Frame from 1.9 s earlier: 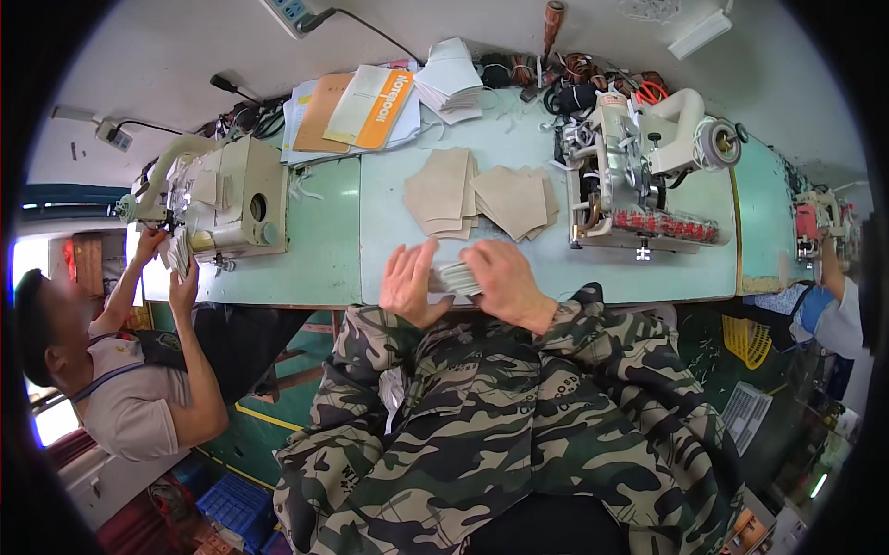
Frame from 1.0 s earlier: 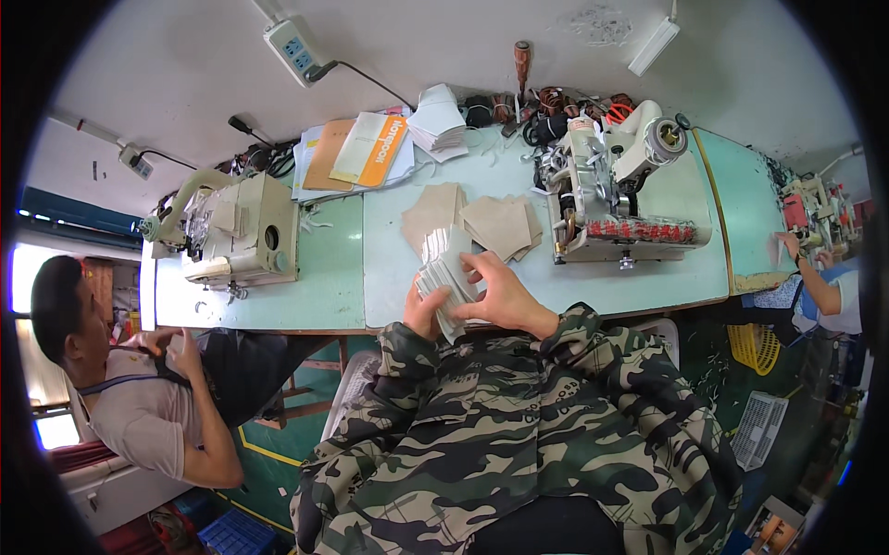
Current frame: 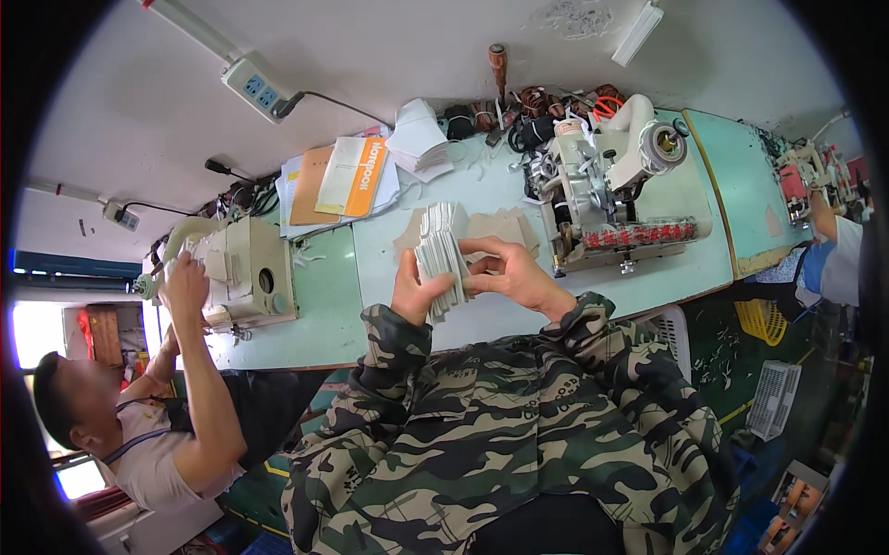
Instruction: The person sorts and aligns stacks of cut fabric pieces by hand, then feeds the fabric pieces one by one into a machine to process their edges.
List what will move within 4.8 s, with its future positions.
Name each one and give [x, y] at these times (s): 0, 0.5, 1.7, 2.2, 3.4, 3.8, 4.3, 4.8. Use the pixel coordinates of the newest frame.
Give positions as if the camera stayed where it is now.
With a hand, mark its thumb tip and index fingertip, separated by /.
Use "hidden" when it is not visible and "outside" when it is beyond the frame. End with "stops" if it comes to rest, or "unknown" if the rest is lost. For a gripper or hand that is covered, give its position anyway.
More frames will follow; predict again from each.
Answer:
stack of grey-beige fabric pieces: [440, 258] [445, 256] [401, 269] [423, 260] [378, 266] [390, 256] [374, 268] [355, 278]
left hand: [447, 277]/[441, 252] [453, 274]/[440, 252] [384, 290]/[394, 269] [422, 280]/[420, 257] [398, 294]/[391, 271] [409, 289]/[401, 265] [399, 295]/[377, 267] [351, 307]/[363, 282]
right hand: [468, 284]/[459, 250] [471, 282]/[462, 247] [468, 281]/[477, 233] [441, 289]/[440, 258] [397, 280]/[401, 274] [409, 275]/[406, 268] [396, 277]/[395, 279] [483, 249]/[489, 214]

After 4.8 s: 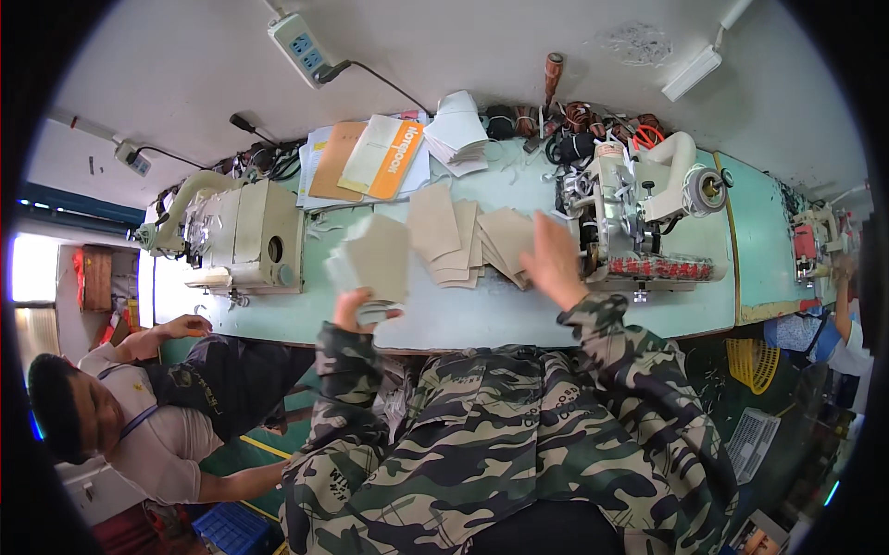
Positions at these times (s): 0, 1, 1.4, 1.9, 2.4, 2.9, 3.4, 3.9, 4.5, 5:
stack of grey-beige fabric pieces: [371, 262] [399, 252] [395, 253] [417, 256] [434, 250] [434, 251] [438, 252] [433, 259] [434, 257] [381, 265]
left hand: [363, 291]/[378, 267] [403, 273]/[406, 255] [394, 278]/[399, 262] [430, 289]/[421, 268] [450, 279]/[431, 264] [438, 267]/[441, 255] [446, 265]/[447, 256] [441, 270]/[442, 265] [445, 274]/[434, 263] [372, 284]/[386, 267]
right hand: [506, 254]/[518, 220] [421, 270]/[422, 239] [453, 260]/[451, 228] [433, 271]/[435, 260] [449, 264]/[450, 257] [456, 272]/[451, 258] [457, 283]/[456, 259] [464, 283]/[451, 273] [456, 286]/[453, 279] [526, 255]/[536, 235]

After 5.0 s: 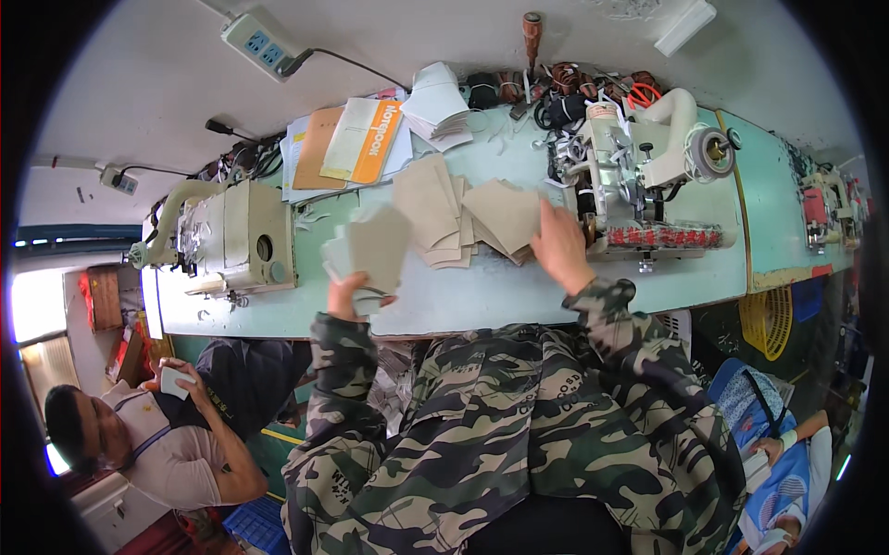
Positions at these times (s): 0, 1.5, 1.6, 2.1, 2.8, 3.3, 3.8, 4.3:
stack of grey-beige fabric pieces: [369, 253] [398, 249] [399, 249] [398, 251] [383, 245] [406, 248] [364, 249] [362, 265]
left hand: [361, 274]/[376, 254] [412, 269]/[409, 258] [413, 270]/[409, 259] [379, 279]/[380, 265] [383, 268]/[387, 264] [413, 263]/[416, 259] [359, 266]/[360, 257] [360, 272]/[363, 258]
right hand: [519, 229]/[529, 207] [419, 257]/[421, 253] [421, 258]/[423, 255] [468, 260]/[469, 215] [411, 274]/[413, 243] [429, 281]/[427, 264] [519, 220]/[523, 210] [448, 206]/[457, 187]

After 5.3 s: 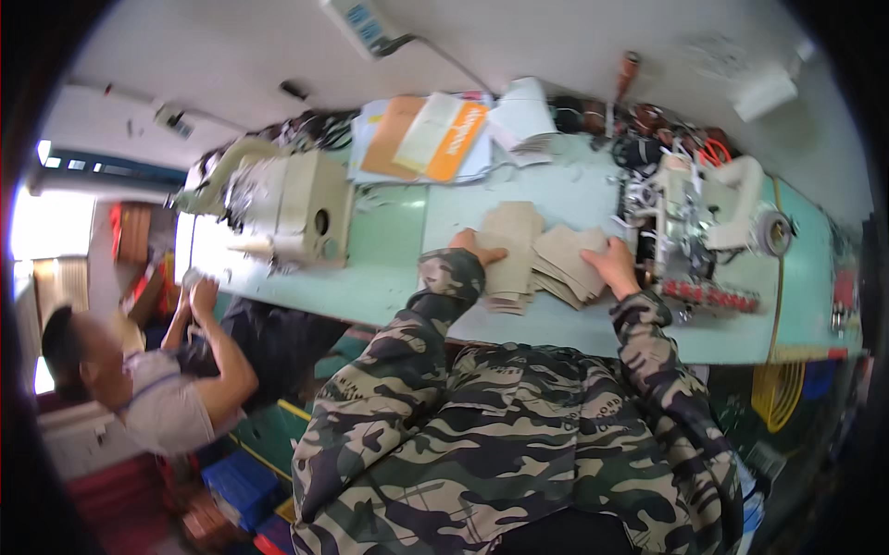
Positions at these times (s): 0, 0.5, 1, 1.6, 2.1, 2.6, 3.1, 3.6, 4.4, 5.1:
pile of beige fabric pieces: [508, 253] [484, 306] [469, 282] [577, 329] [571, 301] [494, 233] [482, 236] [512, 246] [603, 298] [647, 297]
pile of beige fabric pieces: [571, 264] [555, 307] [560, 287] [563, 284] [573, 288] [573, 288] [573, 288] [573, 288] hidden hidden
left hand: [500, 253]/[471, 240] [481, 313]/[467, 303] [446, 299]/[436, 274] [517, 326]/[531, 301] [514, 297]/[521, 252] [466, 262]/[462, 212] [464, 267]/[456, 211] [491, 261]/[485, 226] [561, 287]/[562, 252] [594, 297]/[588, 289]
right hand: [583, 254]/[602, 248] [571, 315]/[576, 289] [567, 311]/[573, 284] [562, 292]/[571, 262] [547, 310]/[551, 281] [505, 267]/[504, 216] [483, 266]/[484, 206] [523, 263]/[527, 215] [594, 323]/[605, 311] [642, 322]/[635, 311]

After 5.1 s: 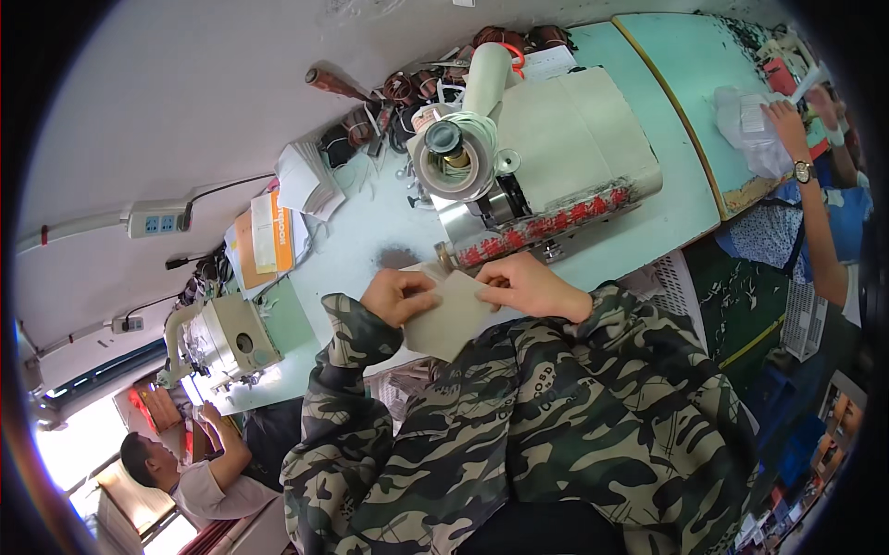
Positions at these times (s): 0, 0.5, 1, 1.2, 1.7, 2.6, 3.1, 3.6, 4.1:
beige fabric piece with white back: [449, 316] [465, 280] [542, 240] [488, 283] [533, 240] [591, 138] stops
beige fabric piece with white back: hidden hidden hidden hidden hidden hidden [442, 322] [499, 244] [472, 272]
left hand: [427, 301]/[425, 294] [461, 246]/[456, 248] [466, 235]/[468, 249] [465, 255]/[463, 271] [465, 229]/[454, 227] [408, 297]/[402, 277] [429, 291]/[427, 287] [465, 224]/[466, 212] [450, 233]/[441, 244]
right hand: [482, 301]/[480, 289] [509, 267]/[512, 261] [540, 216]/[538, 198] [521, 266]/[525, 254] [568, 243]/[561, 230] [551, 218]/[550, 198] [505, 270]/[501, 249] [504, 204]/[501, 181] [499, 260]/[506, 255]

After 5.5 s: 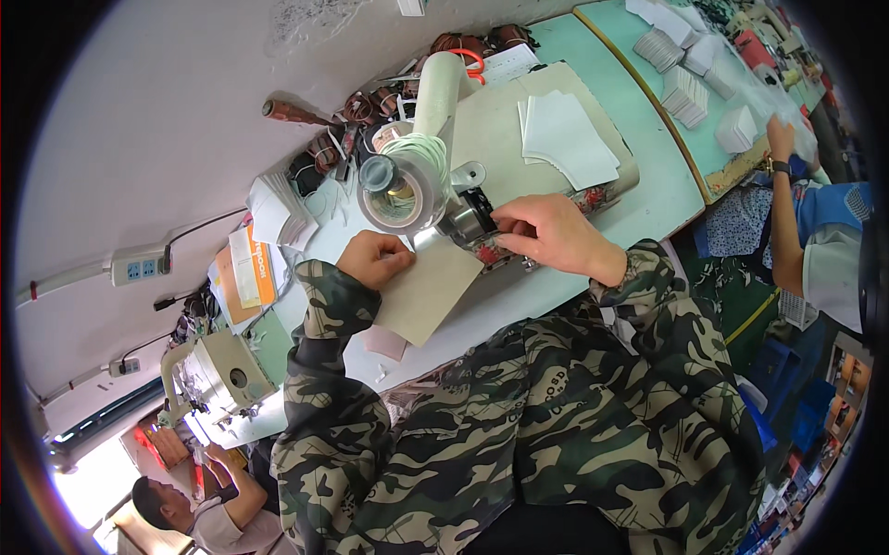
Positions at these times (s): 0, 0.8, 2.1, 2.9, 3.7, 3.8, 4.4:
beige fabric piece with white back: [428, 289] [454, 291] [568, 137] [568, 137] hidden hidden hidden
beige fabric piece with white back: hidden hidden [471, 267] [497, 260] [570, 136] stops
left hand: [403, 259]/[403, 262] [428, 265]/[425, 276] [445, 242]/[442, 221] [445, 240]/[435, 249] [379, 308]/[371, 299] [373, 302]/[365, 297] [436, 248]/[436, 251]
right hand: [506, 241]/[503, 219] [491, 278]/[494, 269] [493, 220]/[483, 194] [523, 272]/[520, 264] [504, 264]/[507, 248] [496, 268]/[501, 256] [507, 250]/[506, 235]

